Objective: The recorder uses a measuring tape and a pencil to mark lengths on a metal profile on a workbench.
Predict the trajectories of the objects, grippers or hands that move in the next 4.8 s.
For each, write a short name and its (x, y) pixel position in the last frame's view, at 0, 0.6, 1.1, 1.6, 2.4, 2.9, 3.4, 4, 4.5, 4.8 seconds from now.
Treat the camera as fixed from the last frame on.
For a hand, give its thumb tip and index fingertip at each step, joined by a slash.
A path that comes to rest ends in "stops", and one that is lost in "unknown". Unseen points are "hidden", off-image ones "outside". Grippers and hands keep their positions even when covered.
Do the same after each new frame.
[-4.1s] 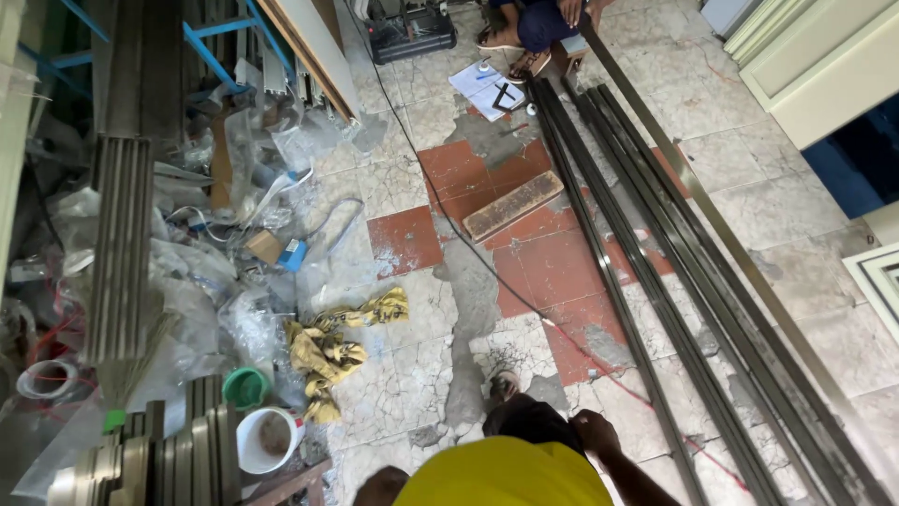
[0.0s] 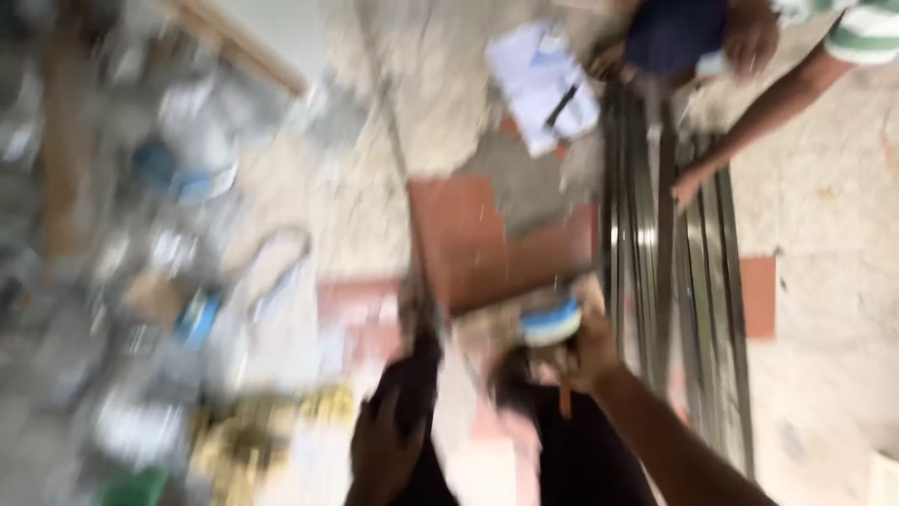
white and blue tape measure: (549, 323) outside hidden hidden hidden hidden hidden outside hidden hidden
thin marking blade with red end: (565, 396) hidden hidden hidden outside stops
left hand: (418, 424)/(392, 392) outside unknown
right hand: (570, 290)/(538, 313) outside unknown

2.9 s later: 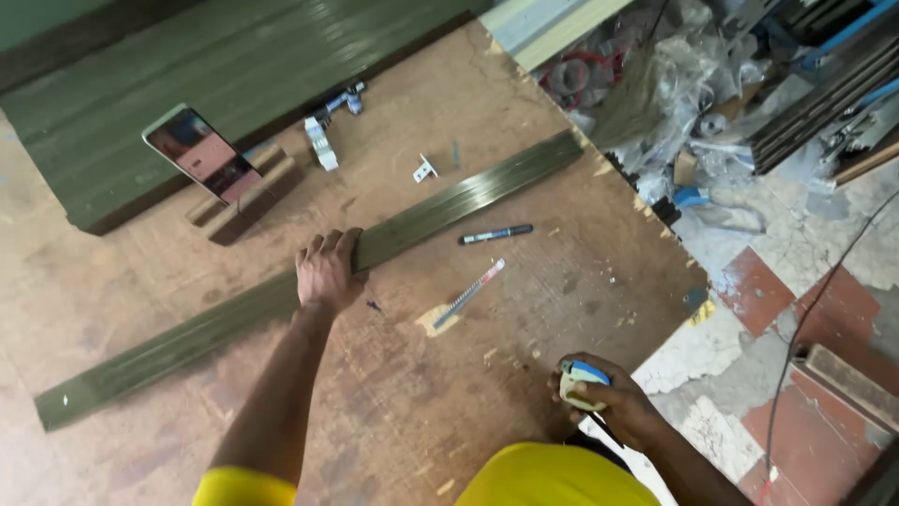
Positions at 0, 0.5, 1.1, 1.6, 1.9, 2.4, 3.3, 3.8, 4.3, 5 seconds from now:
white and blue tape measure: (584, 384) (599, 407) (718, 320) (691, 332) (570, 432) (633, 388) (494, 432) (640, 311) (657, 295) (730, 272)
long olive metal profile: (323, 274) (455, 439) (479, 449) (442, 491) outside outside outside (380, 500) (384, 496) (437, 454)
left hand: (365, 278)/(357, 234) (479, 449)/(468, 404) (482, 463)/(460, 414) (462, 461)/(441, 426) (545, 434)/(526, 416) outside (439, 503)/(424, 460) (397, 497)/(372, 456) (405, 502)/(376, 464) (472, 453)/(450, 417)
right hand: (578, 384)/(562, 366) (597, 410)/(581, 395) (744, 305)/(706, 271) (693, 329)/(662, 302) (562, 462)/(537, 403) (621, 350)/(619, 336) (491, 445)/(491, 425) (622, 321)/(620, 311) (644, 307)/(646, 292) (702, 279)/(711, 262)

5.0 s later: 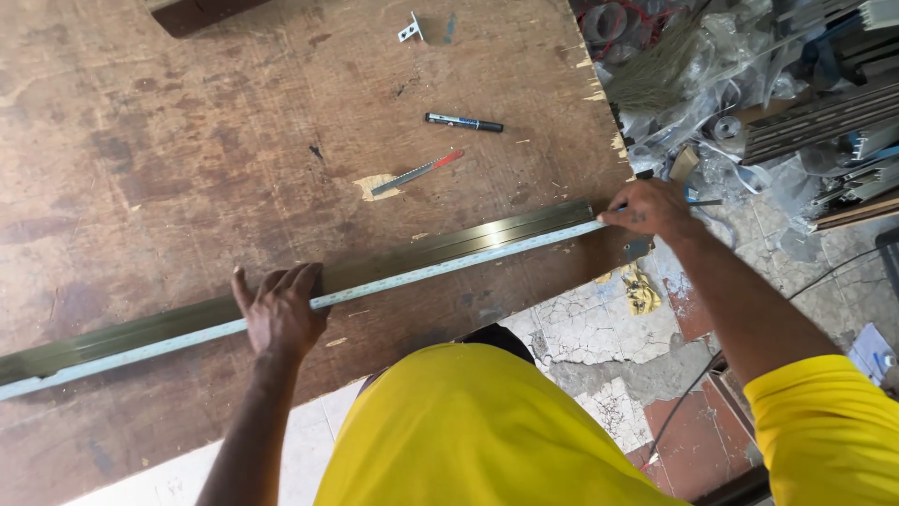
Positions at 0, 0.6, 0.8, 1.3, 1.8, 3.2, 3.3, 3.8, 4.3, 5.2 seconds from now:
white and blue tape measure: (618, 214) (628, 219) (635, 208) (633, 210) (474, 264) (414, 281) (414, 281) (416, 280) (419, 281) (384, 233)
long olive metal profile: (288, 295) (331, 279) stops
thin marking blade with red end: (417, 171) (417, 171) (417, 171) (417, 171) (417, 171) (392, 233) (392, 233) (390, 231) (390, 236) (452, 206)
left hand: (324, 306)/(313, 266) (372, 336)/(339, 288) (381, 347)/(354, 288) (375, 352)/(354, 291) (372, 356)/(355, 288) (372, 354)/(354, 292) (371, 353)/(352, 292) (371, 351)/(354, 292) (370, 345)/(358, 294) (337, 344)/(299, 300)
right hand: (598, 224)/(613, 213) (612, 224)/(626, 216) (619, 217)/(633, 208) (620, 220)/(639, 214) (465, 293)/(462, 263) (327, 294)/(331, 285) (329, 296)/(333, 287) (333, 299)/(338, 287) (333, 293)/(344, 286) (370, 262)/(366, 234)

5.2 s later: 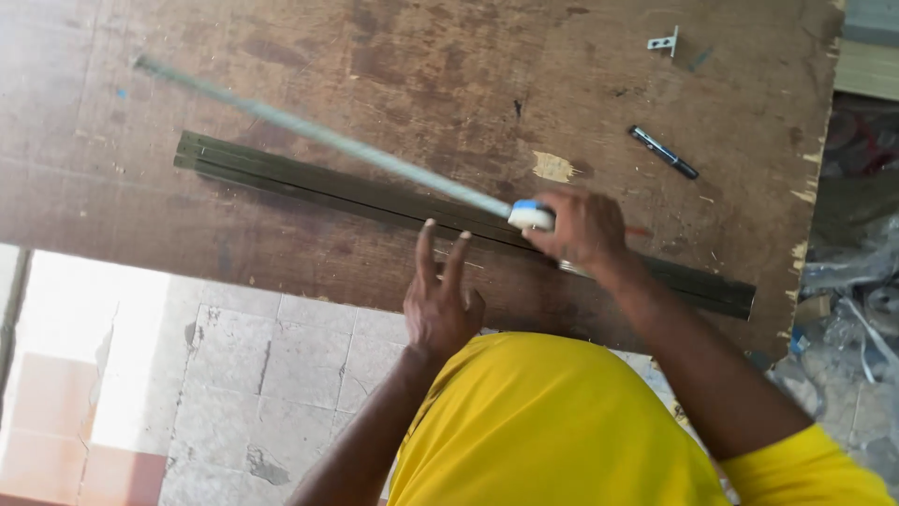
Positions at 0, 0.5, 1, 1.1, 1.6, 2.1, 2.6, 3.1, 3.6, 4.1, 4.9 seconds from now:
white and blue tape measure: (531, 216) (552, 170) stops
long olive metal profile: (461, 221) (439, 209) (473, 215) (469, 215) (479, 209) stops
thin marking blade with red end: (631, 231) (679, 288) (713, 328) (710, 330) (668, 411) (611, 362) (486, 345) (425, 368) (409, 355) (393, 342) hidden
left hand: (464, 288)/(464, 234) (484, 229)/(500, 193) (494, 239)/(517, 192) (493, 240)/(515, 194) (499, 317)/(502, 317) (439, 327)/(439, 319) (360, 377)/(370, 365) (288, 325)/(294, 314) (396, 351)/(401, 341) (282, 326)/(281, 318) (265, 324)/(277, 315)
right hand: (528, 237)/(536, 210) (650, 181)/(658, 172) (814, 327)/(796, 295) (811, 325)/(793, 293) (724, 386)/(714, 380) (571, 343)/(580, 331) (450, 335)/(456, 326) (398, 339)/(420, 340) (320, 294)/(344, 295) (371, 323)/(386, 316) (319, 377)/(323, 378)

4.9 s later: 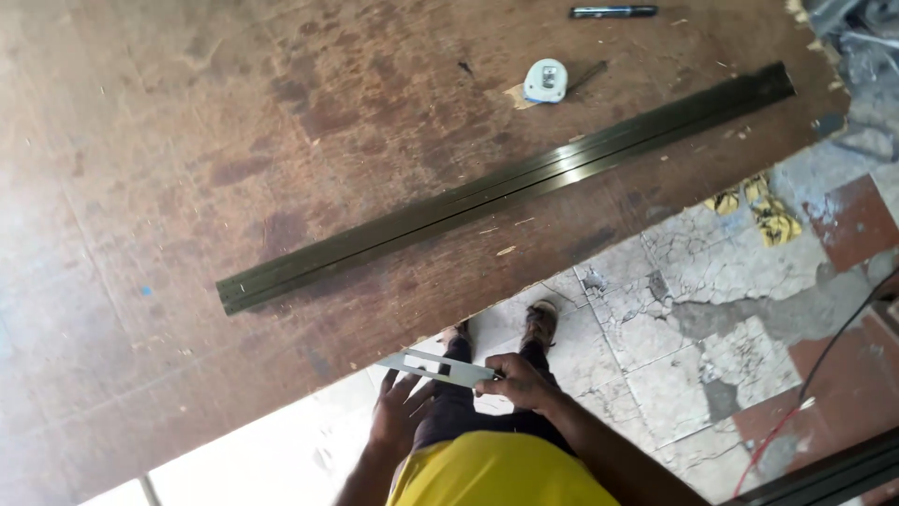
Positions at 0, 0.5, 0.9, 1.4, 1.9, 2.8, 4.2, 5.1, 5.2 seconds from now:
long olive metal profile: (513, 187) (513, 187) (526, 180) (523, 177) (530, 176) (531, 172) (519, 163) stops
thin marking blade with red end: hidden hidden (646, 155) (643, 153) (646, 158) (644, 161) (571, 191) (518, 172) (517, 173)
silver slotted metal template: (438, 368) (400, 415) (429, 338) (483, 191) (469, 183) (473, 146) (477, 140) stops
left hand: (405, 378)/(406, 366) (415, 446)/(389, 425) unknown
right hand: (479, 390)/(481, 389) (538, 343)/(537, 334) (558, 189)/(552, 125) (568, 188)/(554, 144) (575, 185)/(557, 139) (575, 185)/(555, 139) (572, 203)/(580, 208) (521, 178)/(528, 182) (524, 179)/(531, 184)

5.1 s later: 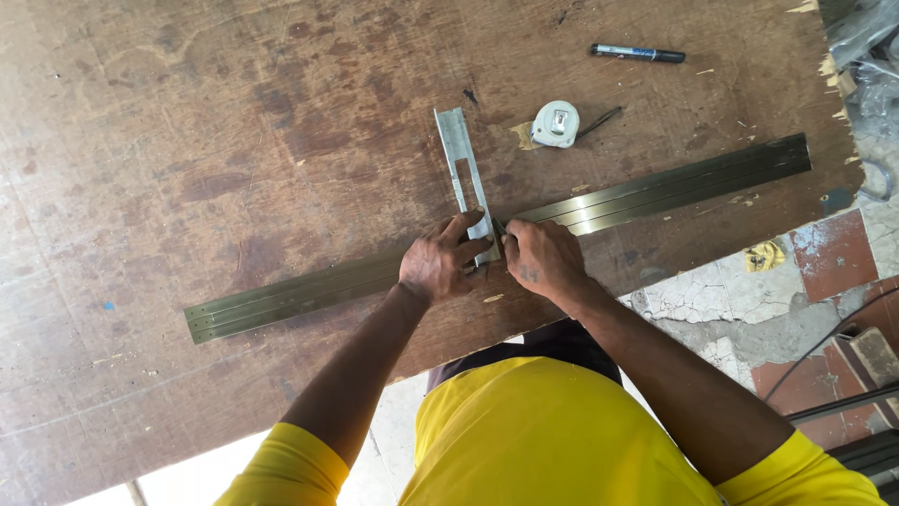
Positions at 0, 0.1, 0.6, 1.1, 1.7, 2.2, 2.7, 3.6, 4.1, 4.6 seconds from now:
long olive metal profile: (503, 236) (503, 236) (503, 236) (503, 236) (503, 236) (493, 231) (506, 193) outside outside outside
thin marking blade with red end: (503, 232) (503, 232) (511, 230) (523, 234) (592, 239) (564, 218) (560, 186) outside outside outside
silver slotted metal template: (466, 184) (468, 183) (467, 185) (471, 179) (448, 173) (354, 88) (364, 90) stops
left hand: (484, 268)/(486, 244) (484, 267)/(487, 244) (486, 275)/(489, 246) (487, 271)/(488, 243) (470, 256)/(474, 227) (403, 181)/(391, 136) unknown
right hand: (505, 239)/(512, 242) (508, 240)/(515, 244) (514, 236)/(520, 240) (522, 254)/(527, 257) (581, 251)/(585, 248) (569, 233)/(579, 201) (577, 195)/(565, 154) outside outside outside

